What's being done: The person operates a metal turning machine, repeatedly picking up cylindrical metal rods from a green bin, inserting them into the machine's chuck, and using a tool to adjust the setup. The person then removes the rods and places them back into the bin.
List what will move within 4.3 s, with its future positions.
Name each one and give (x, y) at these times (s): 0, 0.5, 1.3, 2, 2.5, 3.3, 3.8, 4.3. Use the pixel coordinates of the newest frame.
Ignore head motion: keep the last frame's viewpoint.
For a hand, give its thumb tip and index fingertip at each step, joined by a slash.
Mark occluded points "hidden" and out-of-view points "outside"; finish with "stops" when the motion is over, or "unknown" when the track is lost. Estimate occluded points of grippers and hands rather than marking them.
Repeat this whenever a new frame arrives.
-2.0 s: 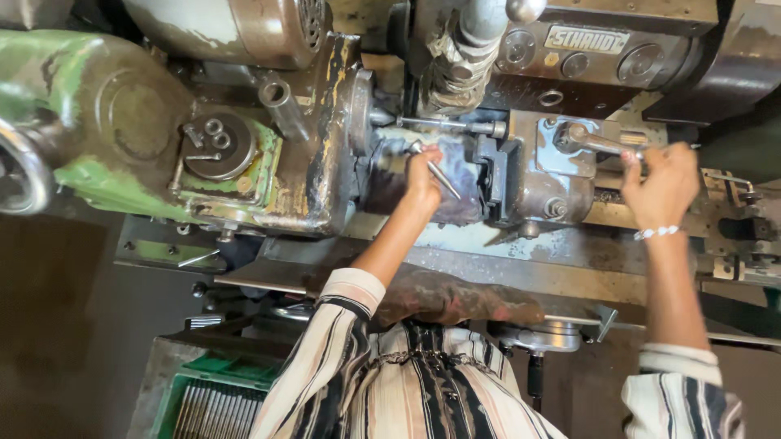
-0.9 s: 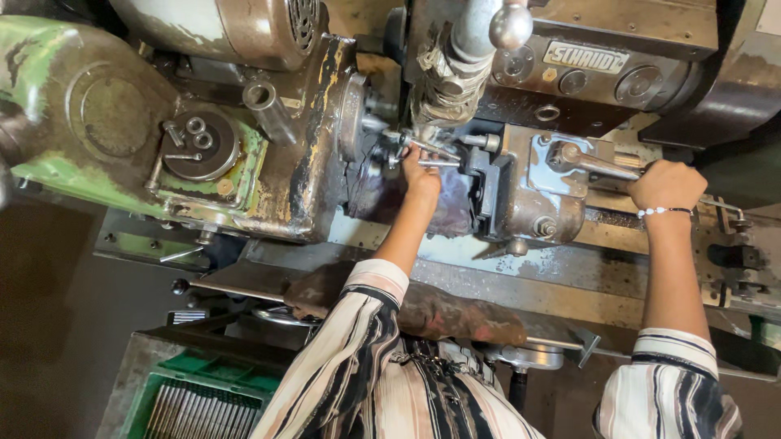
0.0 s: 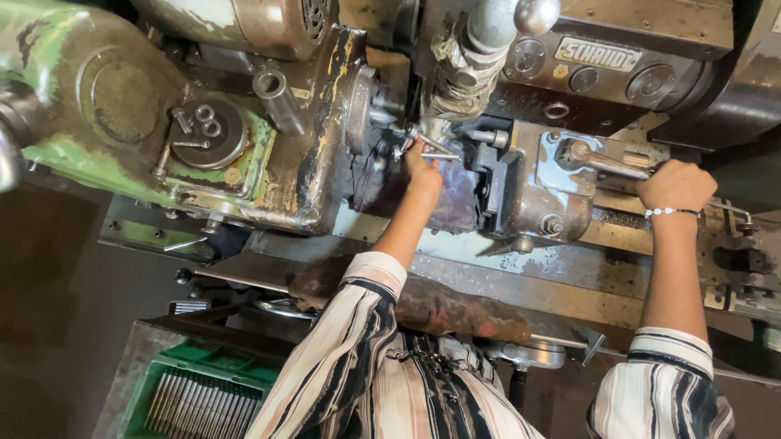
steel rod: (436, 145) (426, 131) (438, 127) (442, 130) (442, 130) hidden hidden hidden
steel rod: (438, 156) (434, 141) (436, 137) (423, 168) (253, 318) (238, 418) outside outside
small metal drive dog clamp: (397, 152) (389, 143) (393, 146) (391, 146) (253, 310) (236, 419) outside (264, 416)
small metal hex key: hidden hidden hidden hidden hidden (291, 369) (285, 385) (280, 400)
steel tailstock lever with black knob: (616, 167) (616, 169) (613, 176) (637, 171) (637, 171) hidden hidden hidden
left hand: (419, 136)/(416, 135) (412, 125)/(411, 128) (408, 121)/(411, 121) (405, 136)/(407, 132) (271, 306)/(273, 297) (270, 394)/(261, 398) (262, 416)/(255, 423) (300, 399)/(307, 402)
right hand: (643, 182)/(664, 184) (642, 185)/(665, 183) (639, 194)/(661, 194) (542, 337)/(541, 340) (478, 313)/(485, 311) (301, 358)/(300, 374) (288, 384)/(304, 395) (280, 401)/(285, 394)

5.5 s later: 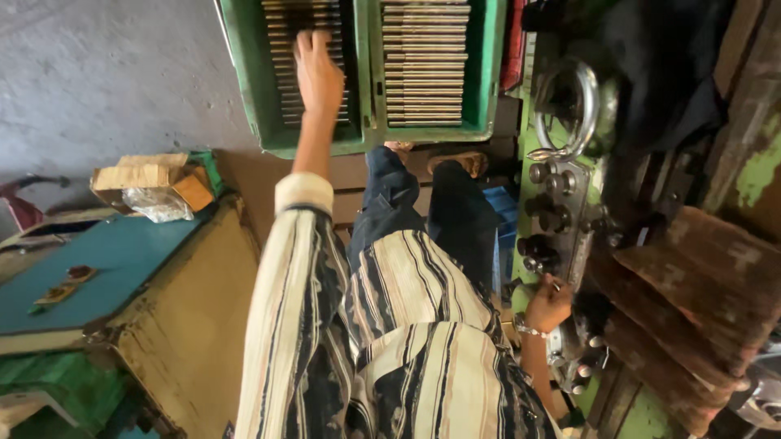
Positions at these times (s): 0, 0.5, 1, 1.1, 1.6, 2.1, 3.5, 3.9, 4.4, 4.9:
steel rod: hidden hidden hidden (356, 75) (602, 211) (682, 267) hidden (586, 268) (581, 282) (699, 363)
small metal drive dog clamp: hidden hidden (526, 258) (530, 251) (620, 211) (696, 263) (705, 350) (650, 253) (641, 270) (769, 354)
small metal hex key: (553, 285) (547, 278) (542, 271) (546, 266) (642, 237) (692, 296) (638, 276) (690, 338) (679, 354) outside
right hand: (548, 273)/(552, 279) (536, 280)/(539, 284) (540, 266)/(544, 267) (542, 255)/(545, 256) (654, 246)/(649, 244) (687, 293)/(705, 294) (657, 270)/(631, 281) (697, 340)/(719, 344) (669, 355)/(690, 367) (768, 413)/outside

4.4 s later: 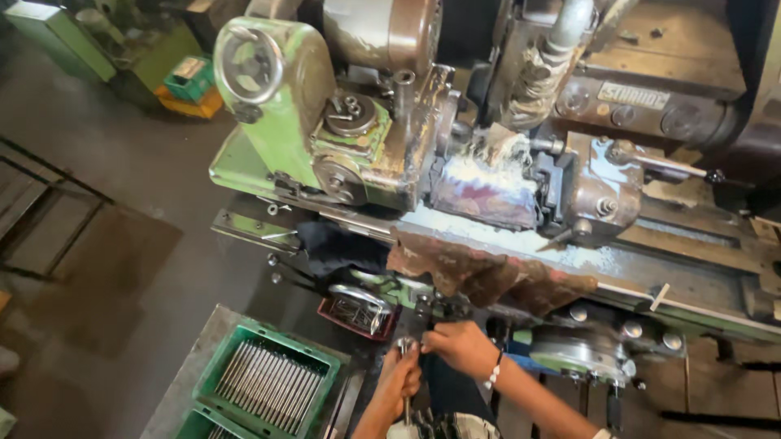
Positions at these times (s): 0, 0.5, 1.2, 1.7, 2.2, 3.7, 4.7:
steel rod: hidden hidden (504, 155) (504, 155) (504, 167) (501, 179) (493, 169)
steel rod: (406, 380) (438, 334) (503, 227) (511, 191) (507, 176) (499, 169) (495, 159)
small metal drive dog clamp: hidden hidden (476, 152) (476, 152) (474, 162) (467, 184) (461, 178)
small metal drive dog clamp: (406, 345) (435, 302) (505, 219) (501, 163) hidden (479, 164) (471, 158)
small metal hex key: (422, 348) (455, 307) (525, 224) (659, 170) hidden hidden hidden
steel tailstock lever with black knob: (671, 166) (671, 166) (671, 166) (671, 166) (648, 191) (643, 185) (642, 182)
left hand: (414, 346)/(411, 350) (451, 309)/(460, 320) (512, 231)/(507, 244) (513, 176)/(509, 176) (492, 159)/(491, 161) (483, 169)/(481, 170) (471, 161)/(476, 163)
right hand: (427, 352)/(432, 344) (458, 313)/(469, 307) (533, 227)/(546, 233) (654, 170)/(665, 180) (674, 209)/(690, 208) (672, 198)/(687, 198) (667, 202)/(677, 202)

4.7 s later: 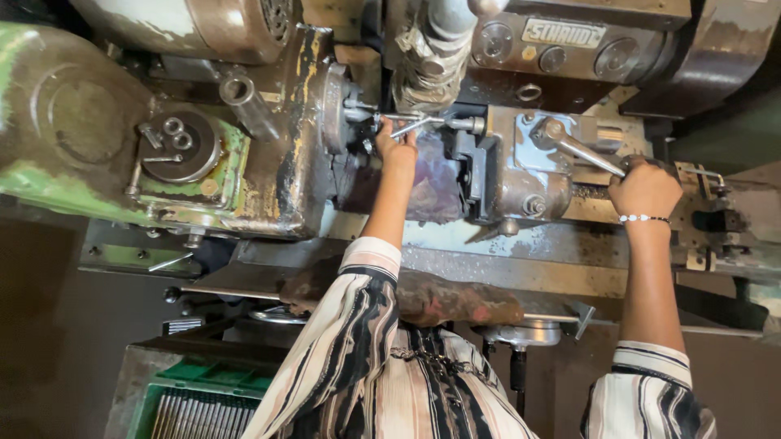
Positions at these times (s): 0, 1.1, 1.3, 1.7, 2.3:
steel rod: (410, 127) (287, 216) (189, 351) (239, 386) outside
steel rod: (409, 117) (406, 141) (406, 141) hidden hidden
small metal drive dog clamp: (370, 144) (288, 207) (192, 343) (242, 381) outside
small metal drive dog clamp: (377, 118) (373, 141) (373, 141) hidden hidden
steel tailstock lever with black knob: (592, 155) (611, 162) (611, 162) hidden hidden
left hand: (381, 115)/(388, 117) (303, 225)/(283, 212) (219, 329)/(217, 325) (266, 362)/(265, 370) (246, 410)/(230, 423)
right hand: (619, 178)/(631, 177) (497, 296)/(499, 290) (475, 313)/(476, 306) (333, 350)/(328, 359) (280, 380)/(274, 392)

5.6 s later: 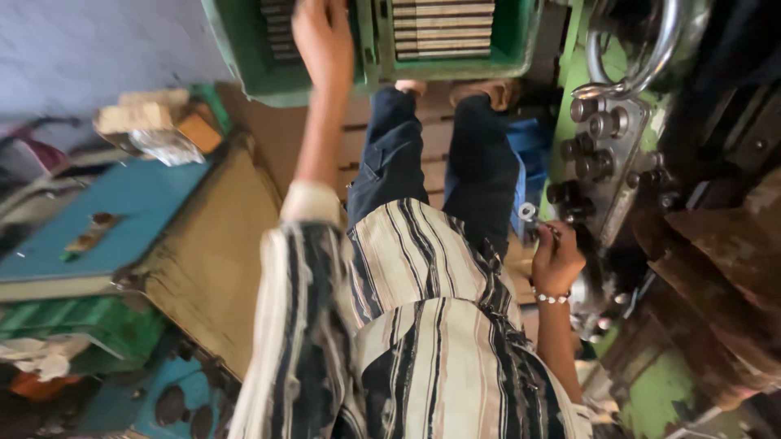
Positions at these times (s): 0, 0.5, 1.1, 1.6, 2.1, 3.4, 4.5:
steel rod: hidden (609, 203) (614, 239) (630, 231) (707, 282) (713, 347) outside
small metal drive dog clamp: (527, 212) (622, 202) (621, 246) (644, 235) (710, 282) (717, 350) outside
small metal hex key: (548, 228) (637, 233) (649, 297) (661, 277) (705, 305) (635, 284) outside
left hand: (353, 3)/outside (610, 206)/(620, 190) (647, 243)/(589, 246) (663, 230)/(640, 233) (711, 299)/(735, 263) (716, 365)/(732, 338) outside
right hand: (546, 223)/(551, 222) (640, 237)/(641, 233) (637, 303)/(655, 308) (641, 288)/(664, 290) (720, 336)/(705, 306) (671, 293)/(647, 301) outside

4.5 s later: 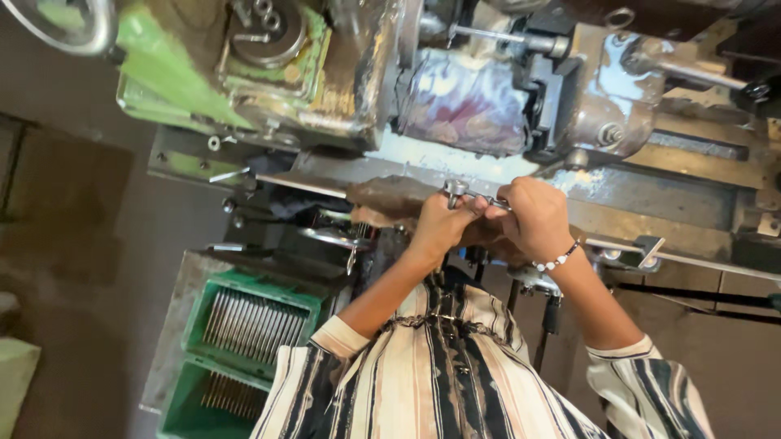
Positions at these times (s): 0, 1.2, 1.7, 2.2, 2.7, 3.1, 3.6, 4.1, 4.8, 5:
steel rod: (491, 35) (491, 35) (491, 30) (496, 62) (484, 51) (483, 54) (482, 52) (478, 55) (440, 36) (364, 154)
steel rod: (450, 202) (488, 82) (478, 66) (487, 55) (477, 43) (480, 41) (479, 37) (473, 37) (512, 4) (512, 4)
small metal drive dog clamp: (454, 189) (455, 56) (442, 40) (458, 42) (448, 37) (444, 38) (442, 34) (439, 33) (478, 2) (478, 2)
small metal drive dog clamp: (453, 32) (453, 32) (451, 44) (449, 56) (437, 49) (436, 51) (435, 49) (433, 51) (436, 33) (359, 157)
small metal hex key: (488, 200) (728, 31) hidden hidden hidden hidden (750, 38) hidden hidden hidden
steel tailstock lever with black knob: (702, 76) (680, 54) (675, 64) (682, 62) (681, 64) (681, 63) (691, 53) (695, 50) (708, 50) (708, 50)
left hand: (487, 200)/(475, 213) (485, 51)/(480, 50) (469, 29)/(472, 27) (466, 46)/(463, 46) (457, 37)/(454, 38) (452, 36)/(453, 34) (450, 31)/(455, 35) (444, 33)/(454, 34) (435, 70)/(415, 60) (377, 157)/(362, 159)
right hand: (499, 207)/(509, 199) (677, 71)/(724, 60) (703, 84)/(719, 89) (716, 73)/(734, 76) (711, 78)/(732, 79) (703, 84)/(725, 87) (720, 78)/(751, 68) (725, 69)/(767, 71) (581, 239)/(581, 248) (542, 237)/(546, 245)

